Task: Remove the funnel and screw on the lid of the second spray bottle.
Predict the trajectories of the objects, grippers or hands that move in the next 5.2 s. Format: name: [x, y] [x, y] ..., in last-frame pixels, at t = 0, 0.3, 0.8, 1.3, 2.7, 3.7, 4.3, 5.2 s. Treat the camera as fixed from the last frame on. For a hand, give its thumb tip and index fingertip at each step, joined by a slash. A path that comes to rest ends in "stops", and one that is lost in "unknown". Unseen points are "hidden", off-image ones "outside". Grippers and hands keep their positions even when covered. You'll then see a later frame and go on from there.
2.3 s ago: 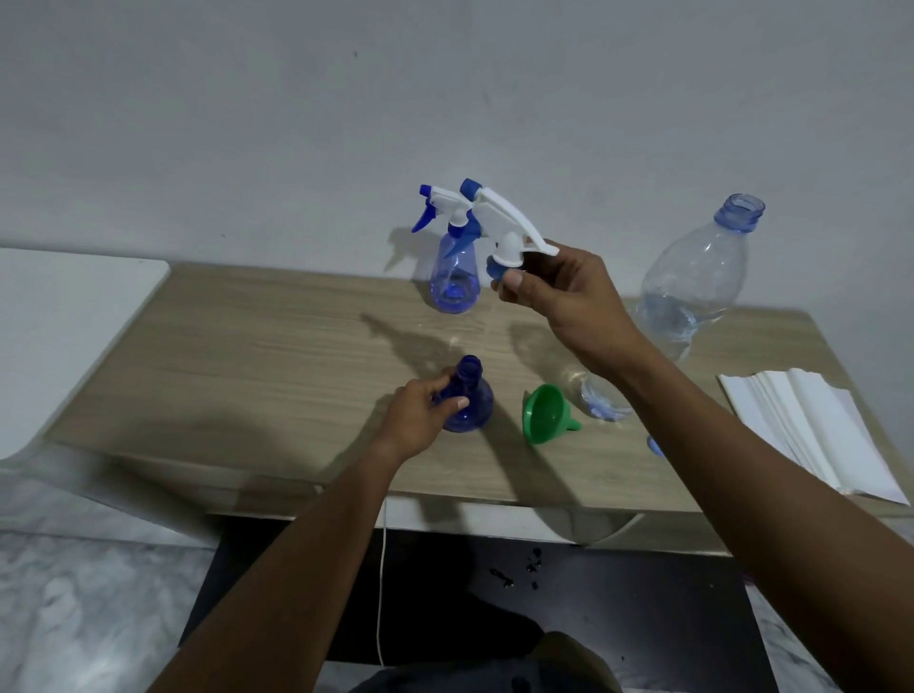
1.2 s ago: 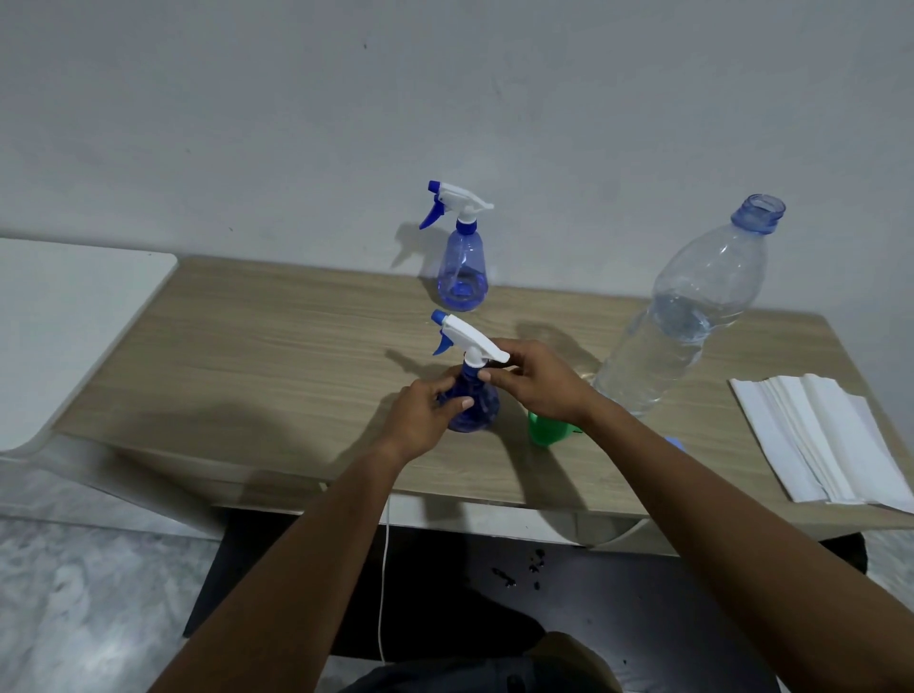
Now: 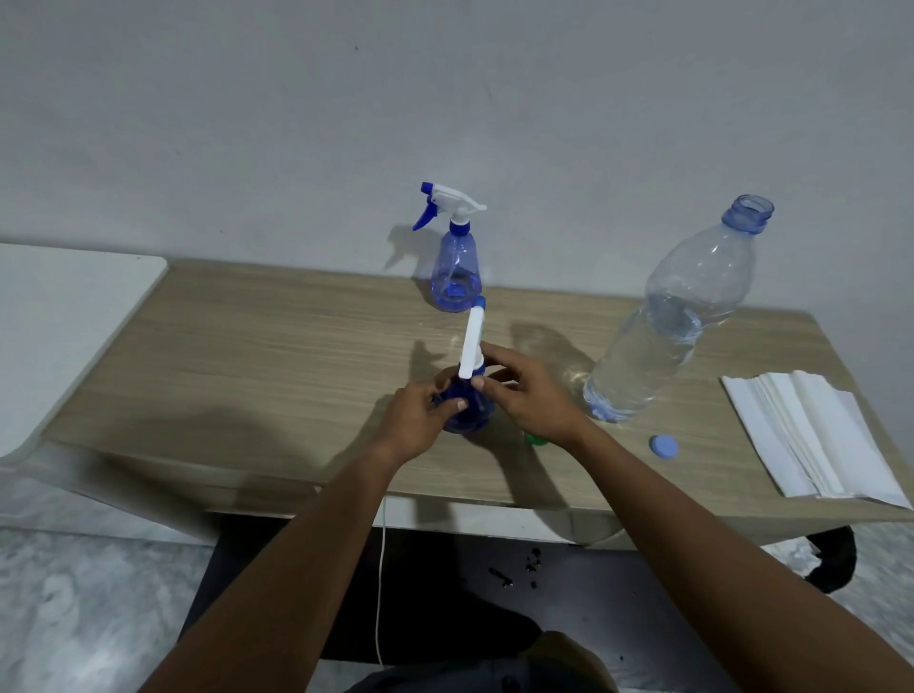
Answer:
round dark blue spray bottle: [467, 406] [466, 407] [466, 407] [465, 407] [462, 408] [462, 427] [461, 465] [444, 510]
white spray head with blue trigger: [473, 342] [479, 342] [479, 342] [481, 343] [480, 342] [475, 358] [474, 374] [455, 406]
left hand: [461, 400]/[463, 392] [459, 401]/[467, 374] [459, 402]/[468, 379] [460, 401]/[468, 378] [451, 398]/[461, 380] [451, 420]/[453, 406] [459, 446]/[463, 428] [447, 479]/[445, 483]
right hand: [477, 380]/[467, 347] [465, 379]/[472, 359] [472, 381]/[486, 363] [470, 378]/[471, 366] [466, 376]/[475, 363] [460, 398]/[491, 373] [457, 413]/[466, 367] [437, 433]/[440, 423]

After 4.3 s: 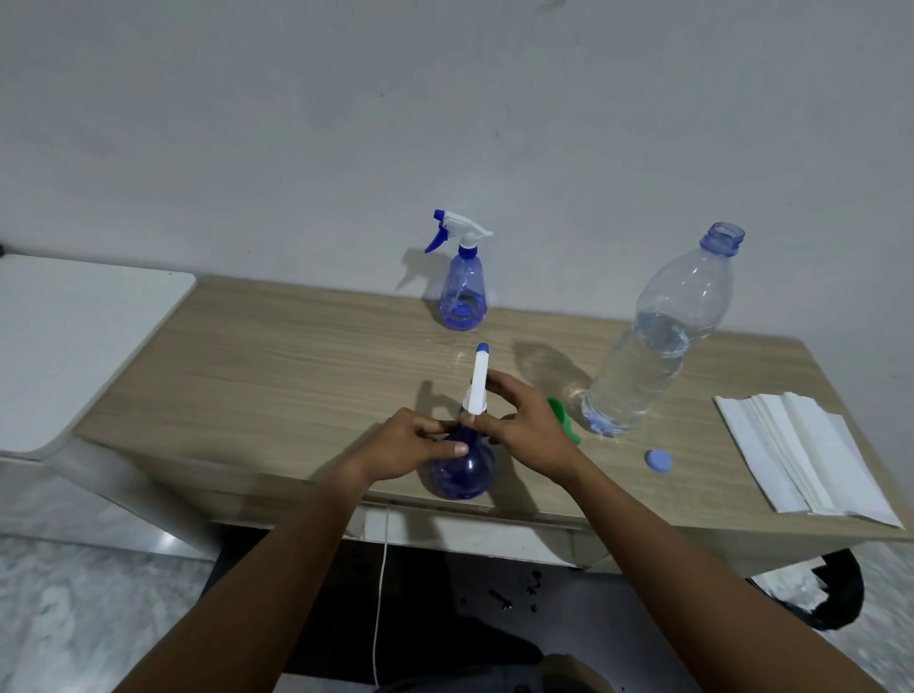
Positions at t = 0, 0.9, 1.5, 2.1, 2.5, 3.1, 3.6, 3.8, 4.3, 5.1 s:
round dark blue spray bottle: [464, 466] [448, 509] [448, 517] [451, 515] [450, 515] [450, 505] [482, 390] [507, 343] [522, 333] [517, 304]
white spray head with blue trigger: [478, 380] [459, 411] [456, 417] [457, 414] [458, 415] [458, 406] [497, 310] [522, 276] [530, 280] [520, 257]
left hand: [463, 449]/[467, 433] [450, 480]/[449, 483] [447, 484]/[446, 484] [450, 480]/[449, 482] [450, 479]/[450, 480] [451, 472]/[452, 473] [488, 371]/[489, 361] [498, 354]/[508, 327] [509, 338]/[505, 317] [505, 325]/[503, 309]
right hand: [461, 415]/[471, 374] [443, 435]/[446, 428] [440, 440]/[444, 437] [442, 437]/[448, 437] [444, 437]/[448, 438] [443, 429]/[448, 426] [488, 348]/[490, 337] [519, 315]/[515, 302] [526, 330]/[535, 313] [528, 315]/[539, 301]

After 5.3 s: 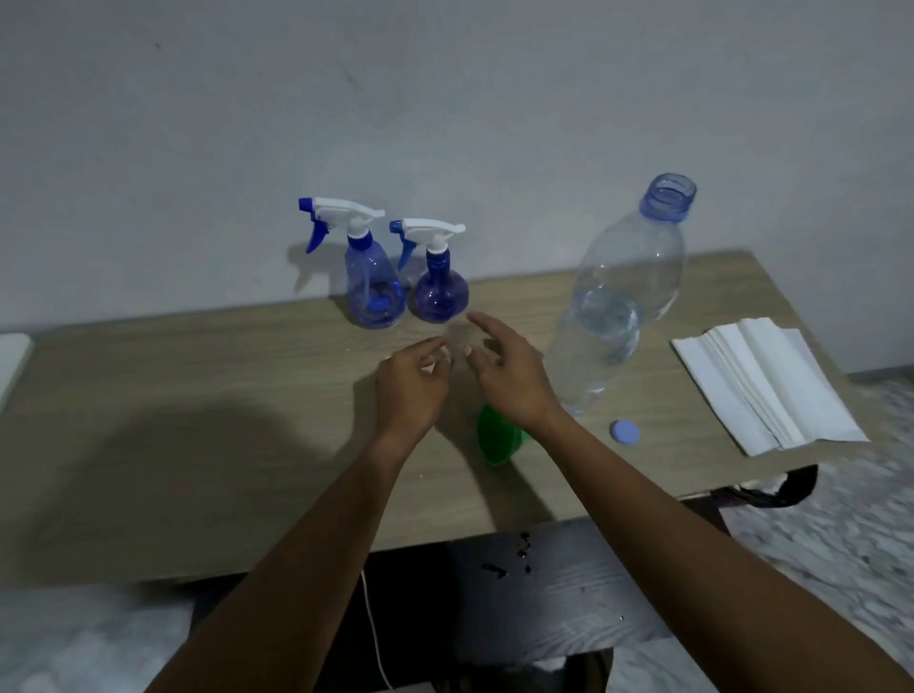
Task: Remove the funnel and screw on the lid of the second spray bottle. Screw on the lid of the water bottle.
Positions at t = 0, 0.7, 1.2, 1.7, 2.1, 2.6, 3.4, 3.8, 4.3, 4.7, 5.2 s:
large clear water bottle: [611, 304] [602, 311] [606, 315] [632, 332] [630, 329] [620, 323] stops
light blue bottle cap: [624, 432] [626, 434] [629, 433] [687, 296] [724, 165] [665, 188] stops
left hand: [447, 356]/[446, 335] [642, 373]/[569, 315] [655, 361]/[581, 314] [692, 300]/[594, 222] [669, 282]/[652, 224] [660, 273]/[624, 209] [653, 268]/[627, 207] [659, 266]/[626, 208] stops
right hand: [469, 347]/[470, 312] [634, 442]/[634, 415] [632, 450]/[626, 431] [693, 309]/[682, 293] [745, 174]/[713, 158] [693, 179]/[652, 171] [689, 195]/[643, 171] [688, 200]/[647, 180] [694, 197]/[640, 178] [677, 217]/[645, 187] [690, 199]/[639, 182]

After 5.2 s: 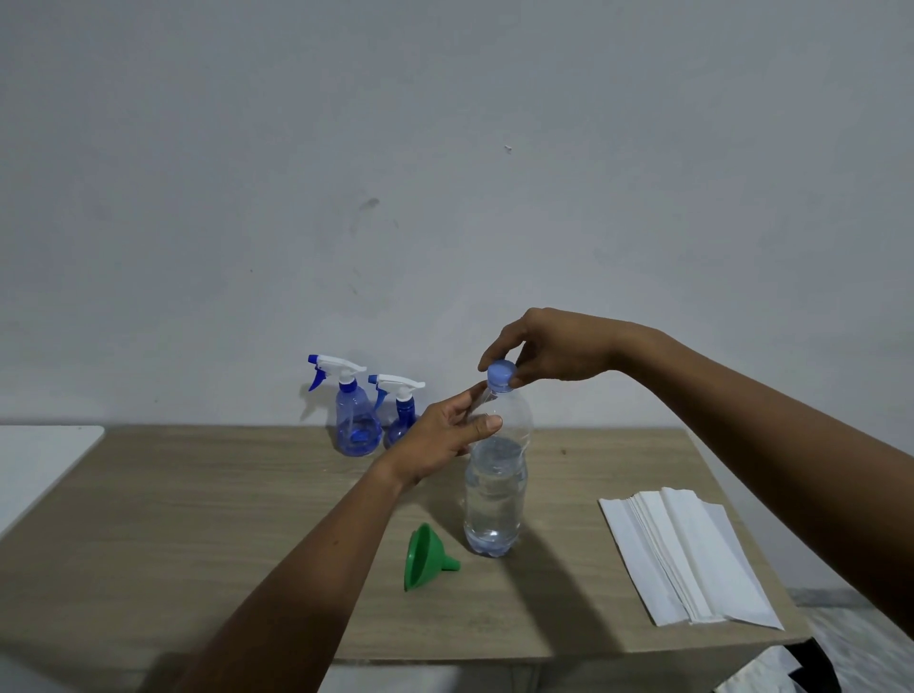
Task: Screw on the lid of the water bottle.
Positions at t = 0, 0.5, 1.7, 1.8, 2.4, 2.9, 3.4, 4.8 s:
right hand: [513, 379]/[484, 366] [516, 380]/[486, 365] [500, 379]/[498, 373] [499, 381]/[502, 375] [501, 382]/[490, 363] [489, 380]/[509, 368] [494, 381]/[509, 368] [497, 392]/[497, 386]

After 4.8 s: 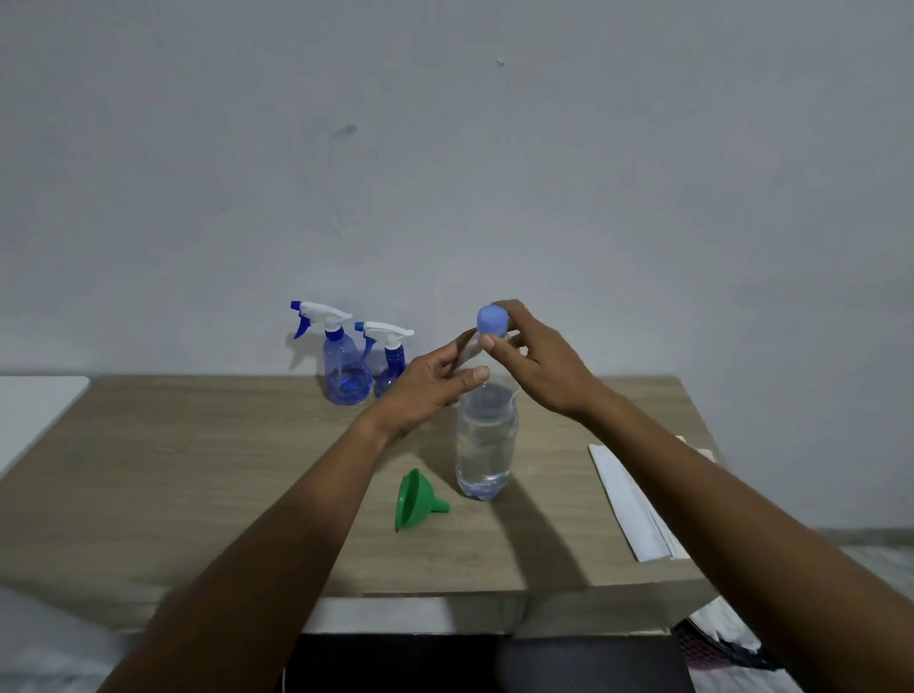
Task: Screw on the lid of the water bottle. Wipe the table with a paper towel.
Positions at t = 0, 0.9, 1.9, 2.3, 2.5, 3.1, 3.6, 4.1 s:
large clear water bottle: [487, 407] [488, 403] [490, 396] [515, 342] [508, 327] [499, 314] stops
light blue bottle cap: [493, 319] [491, 322] [498, 308] [520, 262] [513, 252] [504, 238] stops
green plastic funnel: [416, 500] [425, 500] [419, 452] [448, 404] [454, 397] [453, 387] stops
left hand: [490, 374]/[482, 330] [413, 519]/[427, 481] [437, 469]/[420, 439] [461, 419]/[448, 398] [460, 412]/[453, 394] [458, 402]/[433, 366] [493, 436]/[475, 407] [680, 521]/[669, 490]
right hand: [484, 335]/[484, 329] [468, 432]/[496, 390] [465, 436]/[500, 384] [491, 374]/[526, 338] [486, 359]/[518, 324] [477, 349]/[509, 311] [554, 407]/[571, 385] [735, 510]/[729, 509]

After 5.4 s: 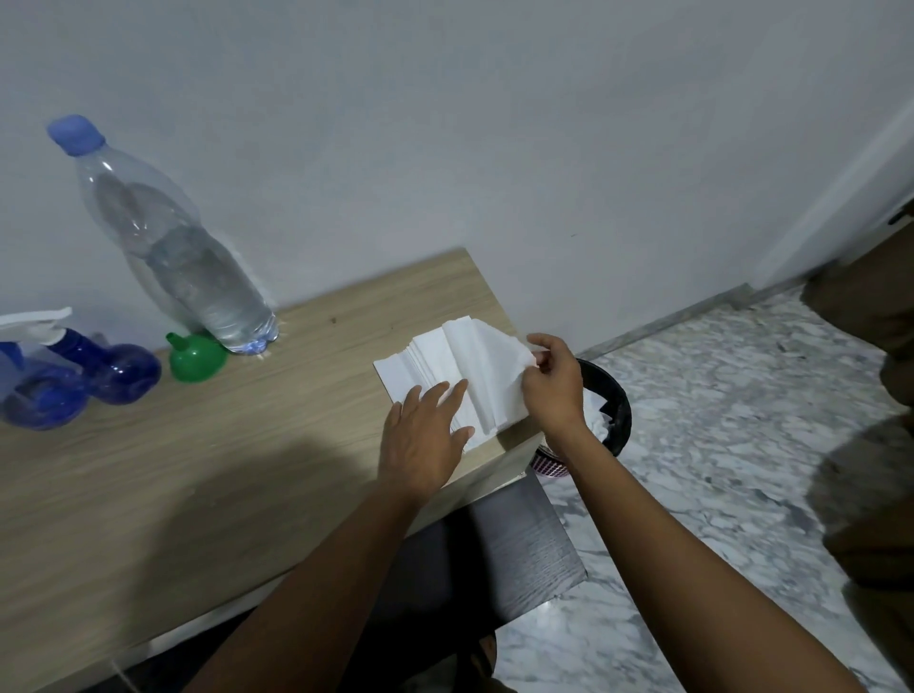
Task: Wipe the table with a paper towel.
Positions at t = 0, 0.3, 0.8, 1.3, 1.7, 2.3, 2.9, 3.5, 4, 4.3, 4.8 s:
white paper towel sheet: [498, 369] [499, 361] [501, 306] [295, 373] [58, 519] [67, 496] [10, 475] [12, 478] [54, 561] [103, 583] [170, 470]
left hand: [467, 425]/[458, 381] [467, 422]/[468, 388] [471, 423]/[472, 389] [280, 493]/[278, 465] [32, 629]/[20, 592] [14, 638]/outside [13, 645]/outside [10, 646]/outside [17, 647]/outside [102, 638]/[62, 565] [143, 636]/[95, 547]
right hand: [536, 369]/[525, 343] [516, 333]/[503, 332] [531, 255]/[525, 233] [297, 379]/[282, 376] [62, 512]/[40, 516] [100, 514]/[100, 522] outside/[22, 453] [12, 521]/[35, 468] [88, 575]/[71, 553] [114, 583]/[117, 580] [196, 496]/[187, 478]

